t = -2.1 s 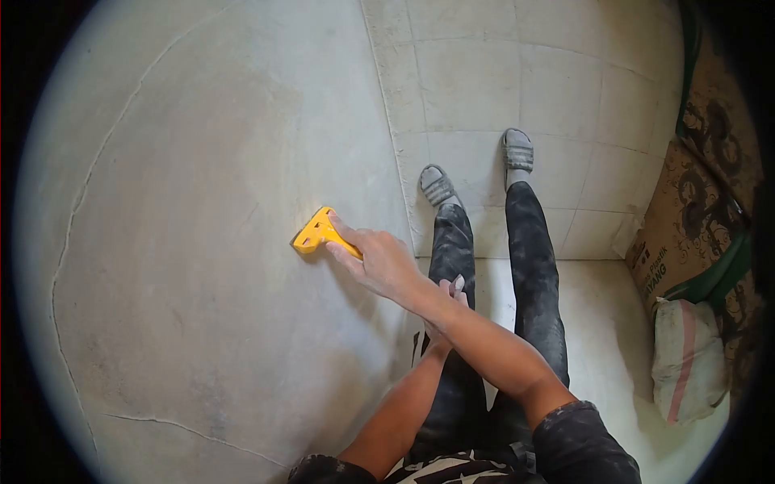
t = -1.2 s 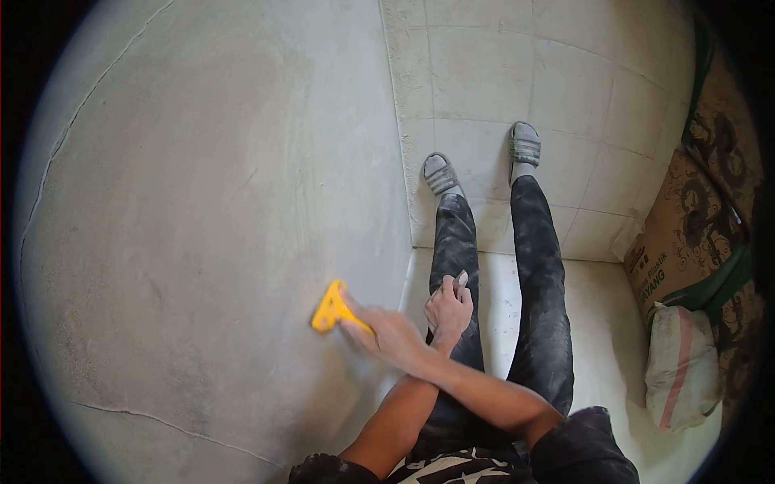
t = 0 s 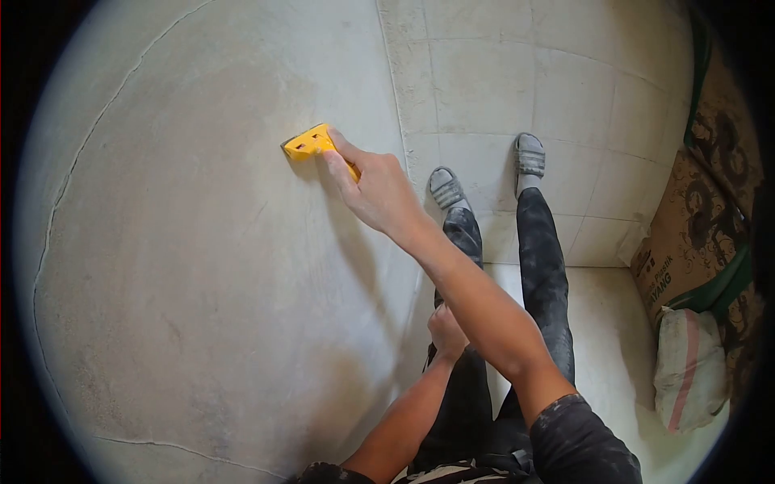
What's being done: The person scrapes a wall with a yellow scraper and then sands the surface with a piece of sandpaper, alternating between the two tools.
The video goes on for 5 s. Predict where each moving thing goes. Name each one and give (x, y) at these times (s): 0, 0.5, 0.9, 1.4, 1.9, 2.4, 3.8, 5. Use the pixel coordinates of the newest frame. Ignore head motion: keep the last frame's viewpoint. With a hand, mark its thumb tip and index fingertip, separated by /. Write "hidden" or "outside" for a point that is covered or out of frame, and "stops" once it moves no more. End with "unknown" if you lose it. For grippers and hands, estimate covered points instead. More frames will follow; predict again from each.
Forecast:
yellow scraper: (316, 145) (310, 186) (304, 109) (276, 56) (299, 114) (302, 72) (314, 92) (295, 5)
left hand: (471, 311)/(464, 303) (465, 305)/(456, 295) (462, 298)/(455, 299) (465, 291)/(457, 293) (466, 288)/(454, 282) (480, 242)/(465, 232) stops
right hand: (332, 179)/(336, 149) (323, 181)/(324, 151) (322, 130)/(326, 107) (291, 79)/(299, 59) (308, 125)/(325, 123) (308, 84)/(339, 104) (320, 94)/(350, 108) (297, 9)/(331, 28)

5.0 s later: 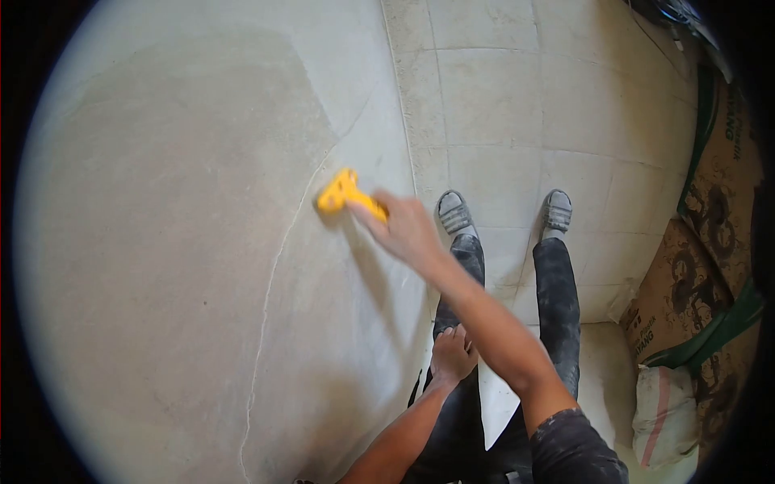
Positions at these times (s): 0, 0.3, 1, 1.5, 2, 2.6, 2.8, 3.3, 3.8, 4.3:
yellow scraper: (346, 194) (344, 177) (343, 206) (336, 188) (330, 216) (347, 240) (355, 271) (355, 244) (351, 236) (350, 278)
left hand: (474, 342)/(465, 340) (474, 341)/(466, 338) (478, 338)/(471, 332) (482, 340)/(472, 325) (482, 341)/(473, 335) (477, 339)/(470, 328) (478, 342)/(470, 335) stops
right hand: (352, 212)/(376, 215) (351, 206)/(379, 209) (349, 213)/(373, 215) (343, 219)/(368, 224) (338, 237)/(364, 239) (353, 254)/(375, 258) (359, 274)/(380, 275) (363, 267)/(383, 263) (357, 263)/(378, 263) (357, 291)/(378, 288)

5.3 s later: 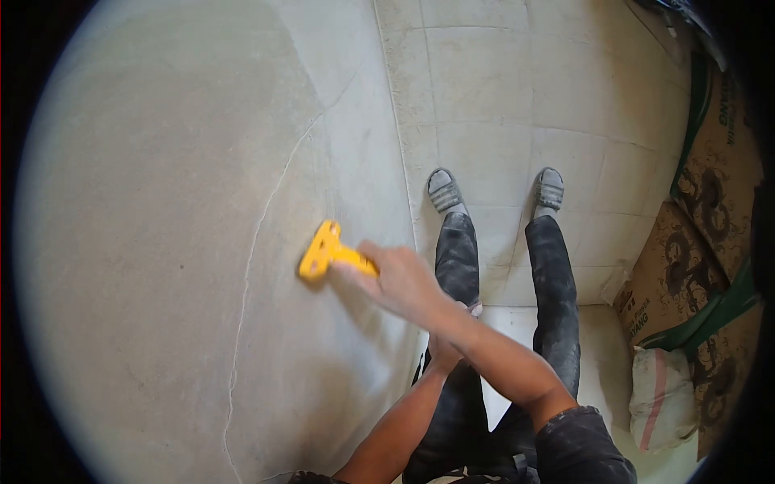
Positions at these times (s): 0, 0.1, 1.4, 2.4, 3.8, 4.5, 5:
yellow scraper: (329, 252) (329, 260) (341, 206) (345, 172) (328, 198) (356, 304) (332, 235)
right hand: (339, 261)/(363, 255) (338, 268)/(362, 261) (345, 220)/(367, 220) (350, 197)/(370, 198) (336, 238)/(354, 234) (362, 317)/(379, 307) (338, 264)/(364, 259)

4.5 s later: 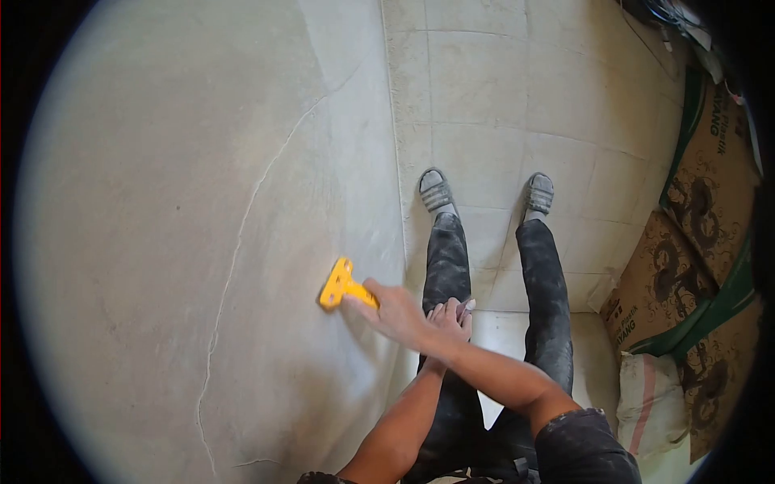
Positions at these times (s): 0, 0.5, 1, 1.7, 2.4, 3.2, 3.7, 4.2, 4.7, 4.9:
yellow scraper: (344, 286) (325, 211) (311, 190) (315, 174) (322, 230) (474, 368) (641, 399) outside outside outside
piece of brown sandpaper: (469, 306) hidden hidden (463, 294) (463, 297) (488, 296) (502, 434) outside outside outside
left hand: (463, 313)/(453, 309) (465, 314)/(454, 311) (459, 317)/(448, 301) (463, 296)/(452, 293) (460, 308)/(449, 307) (490, 308)/(481, 306) (487, 436)/(471, 413) outside outside outside
right hand: (349, 299)/(366, 292) (329, 238)/(354, 239) (313, 213)/(338, 215) (318, 207)/(343, 218) (325, 244)/(350, 248) (482, 384)/(487, 369) (643, 422)/(661, 371) outside outside/(620, 481) outside/(649, 481)

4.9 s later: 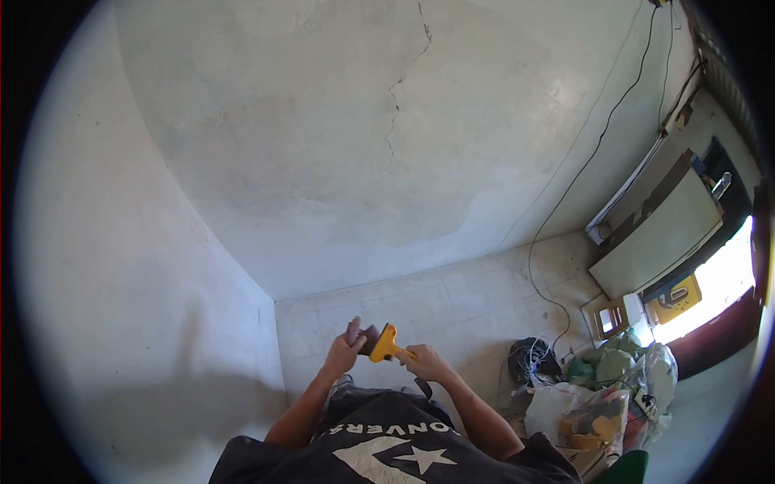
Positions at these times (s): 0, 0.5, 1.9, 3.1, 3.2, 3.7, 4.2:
yellow scraper: (387, 346) (466, 339) (369, 216) (318, 257) (316, 257) (304, 263) (300, 265)
piece of brown sandpaper: (368, 340) (435, 341) (376, 272) hidden hidden hidden hidden
left hand: (362, 336)/(361, 331) (427, 339)/(426, 333) (364, 254)/(375, 266) (314, 259)/(327, 262) (315, 257)/(326, 265) (308, 265)/(315, 275) (304, 264)/(311, 276)
right hand: (403, 351)/(411, 359) (473, 350)/(477, 359) (374, 215)/(375, 228) (322, 259)/(330, 268) (321, 263)/(329, 267) (315, 284)/(317, 275) (308, 282)/(310, 275)

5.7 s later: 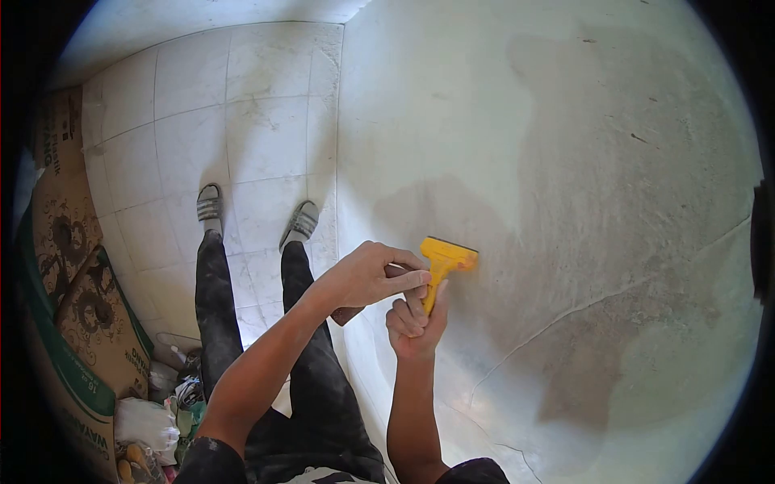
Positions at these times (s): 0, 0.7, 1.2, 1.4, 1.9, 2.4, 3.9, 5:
yellow scraper: (444, 263) (453, 277) (452, 252) (454, 246) (454, 246) (448, 231) (459, 263) (479, 181)
piece of brown sandpaper: (348, 313) (366, 330) hidden hidden hidden hidden hidden hidden
left hand: (428, 279)/(425, 269) (451, 303)/(426, 279) (471, 284)/(426, 274) (476, 270)/(429, 271) (469, 260)/(421, 256) (466, 246)/(419, 240) (482, 274)/(433, 268) (500, 196)/(443, 208)

